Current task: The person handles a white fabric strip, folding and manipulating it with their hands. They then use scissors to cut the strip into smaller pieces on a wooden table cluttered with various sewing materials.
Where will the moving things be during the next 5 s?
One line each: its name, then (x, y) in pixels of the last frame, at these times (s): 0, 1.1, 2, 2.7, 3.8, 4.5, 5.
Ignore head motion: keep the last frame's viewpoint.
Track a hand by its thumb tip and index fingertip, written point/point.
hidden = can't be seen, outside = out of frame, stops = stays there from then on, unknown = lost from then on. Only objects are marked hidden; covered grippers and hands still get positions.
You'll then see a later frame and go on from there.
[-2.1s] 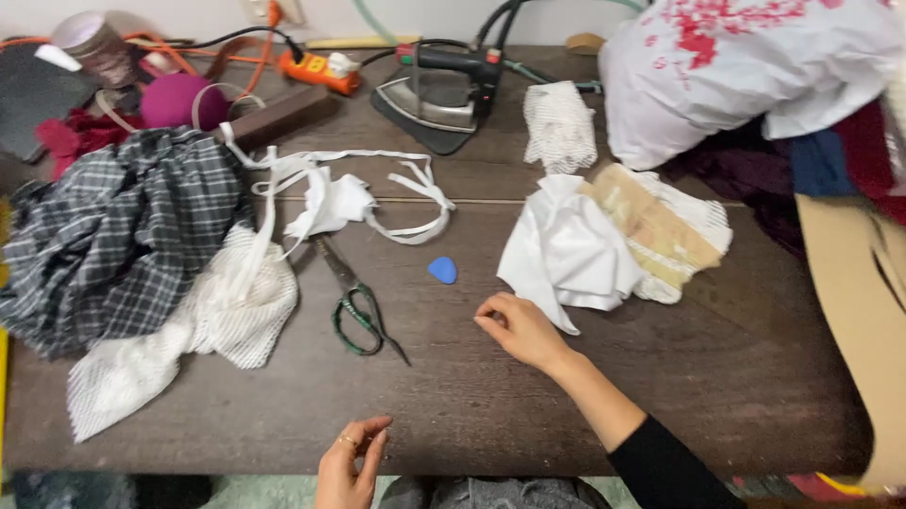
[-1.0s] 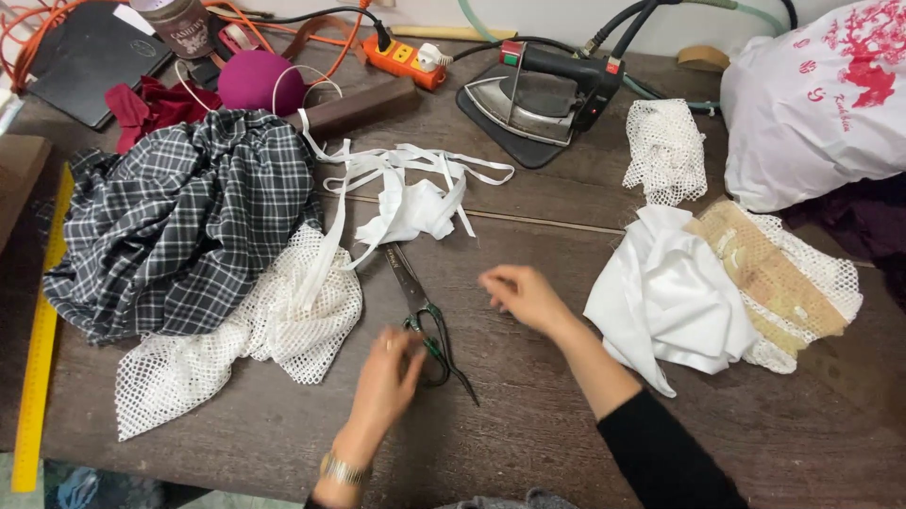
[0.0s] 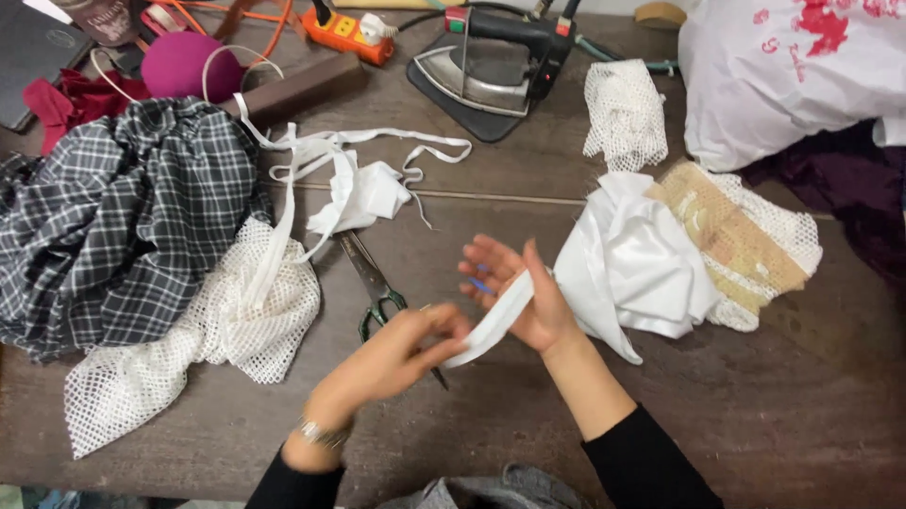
white zipper: (488, 328) (457, 397) (444, 403) (485, 420) (483, 346) (411, 408) (409, 442)
left hand: (467, 346)/(458, 350) (488, 402)/(493, 380) (470, 387)/(479, 380) (492, 415)/(482, 435) (353, 383)/(349, 374) (371, 388)/(332, 350) (349, 375)/(355, 360)
right hand: (531, 241)/(478, 237) (484, 382)/(479, 363) (477, 378)/(468, 370) (507, 358)/(512, 360) (620, 311)/(625, 316) (481, 413)/(486, 412) (535, 349)/(530, 352)

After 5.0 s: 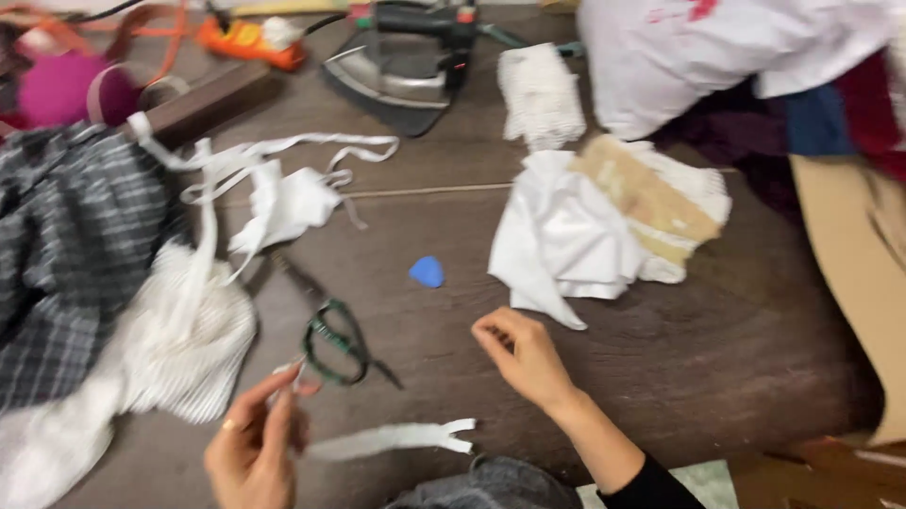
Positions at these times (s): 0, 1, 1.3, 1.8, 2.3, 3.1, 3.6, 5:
white zipper: (354, 444) hidden hidden (219, 401) (195, 442) (265, 439) (268, 457) (291, 455)
large white satin fabric piece: (563, 238) (563, 238) (543, 244) (544, 248) (547, 253) (508, 300) (485, 333) (453, 369)
blue tailor's chalk: (426, 270) (426, 270) (426, 270) (426, 270) (414, 236) (416, 217) stops
left hand: (285, 388)/(290, 372) (319, 325)/(334, 311) (336, 336)/(351, 325) (333, 353)/(347, 346) (330, 360)/(348, 352) (409, 351)/(413, 341) (367, 359)/(388, 345) (395, 370)/(397, 363)
right hand: (479, 332)/(475, 335) (565, 230)/(562, 224) (589, 241)/(582, 232) (454, 294)/(453, 280) (422, 252)/(416, 223) (466, 375)/(457, 372) (532, 287)/(541, 265) (454, 370)/(447, 370)

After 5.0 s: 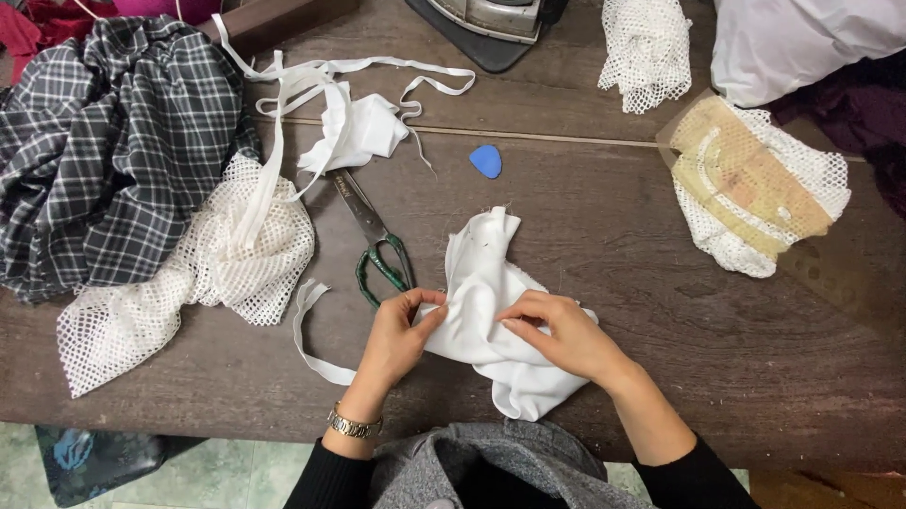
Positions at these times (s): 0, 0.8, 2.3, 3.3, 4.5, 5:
white zipper: (334, 373) (332, 371) (328, 371) (324, 371) (351, 370) (357, 368)
large white satin fabric piece: (503, 322) (503, 320) (552, 285) (634, 257) (644, 262) (644, 262)
left hand: (443, 312)/(445, 306) (440, 318)/(448, 307) (408, 300)/(413, 270) (415, 299)/(423, 273) (467, 328)/(471, 313) (467, 323)/(463, 337)
right hand: (506, 323)/(497, 322) (506, 331)/(509, 286) (594, 279)/(599, 254) (676, 266)/(662, 255) (473, 320)/(479, 330) (473, 313)/(459, 306)

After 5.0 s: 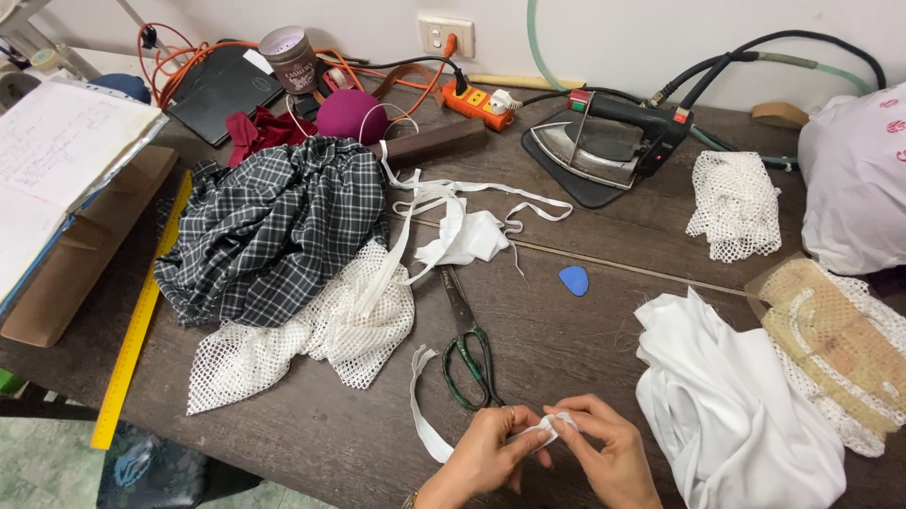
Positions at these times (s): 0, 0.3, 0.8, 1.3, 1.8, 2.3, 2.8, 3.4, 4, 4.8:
white zipper: (442, 451) (446, 452) (445, 430) (515, 426) (468, 418) (485, 432) (494, 440) (485, 435) (484, 440) (464, 445)
left hand: (552, 432)/(546, 446) (549, 429)/(544, 441) (533, 428)/(535, 441) (518, 417)/(518, 433) (530, 408)/(539, 425) (563, 418)/(563, 438) (582, 421)/(574, 447) (571, 416)/(573, 435) (567, 417)/(567, 437) (564, 415)/(546, 429)
right hand: (558, 424)/(544, 414) (557, 415)/(543, 403) (557, 413)/(546, 402) (557, 407)/(551, 398) (574, 408)/(566, 400) (584, 412)/(575, 392) (586, 418)/(576, 395) (603, 388)/(569, 384) (575, 419)/(575, 416) (569, 425)/(554, 418)

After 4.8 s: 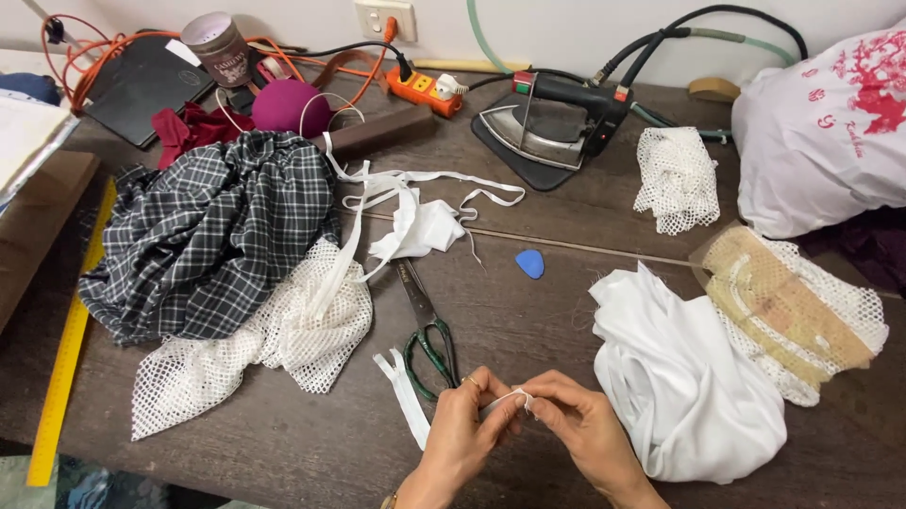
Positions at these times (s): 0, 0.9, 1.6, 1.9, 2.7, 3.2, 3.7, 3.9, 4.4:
white zipper: (428, 436) (431, 437) (438, 423) (439, 429) (475, 402) (451, 417) (436, 454) (418, 451) (413, 455)
left hand: (524, 394)/(507, 410) (525, 395)/(506, 412) (526, 402)/(513, 414) (531, 407)/(519, 413) (425, 429)/(421, 432) (321, 428)/(322, 425) (298, 452)/(293, 448) (266, 469)/(199, 432) outside
right hand: (528, 404)/(514, 398) (524, 399)/(517, 404) (578, 372)/(526, 393) (545, 394)/(528, 388) (590, 374)/(592, 373) (591, 406)/(592, 409) (589, 455)/(589, 453) (595, 477)/(617, 428) (537, 496)/(525, 478)

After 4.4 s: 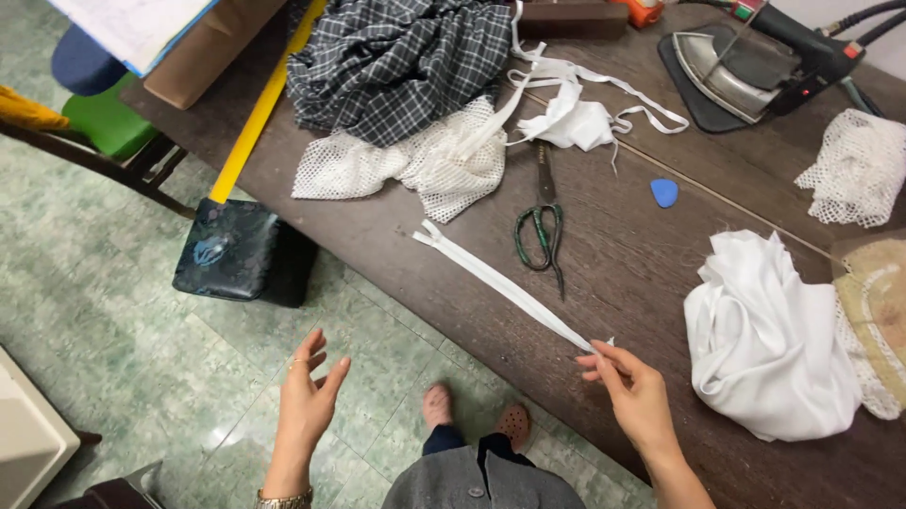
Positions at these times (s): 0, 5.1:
long thin white fabric strip: (631, 89) (613, 86)
right hand: (599, 358)/(590, 345) (582, 76)/(579, 74)

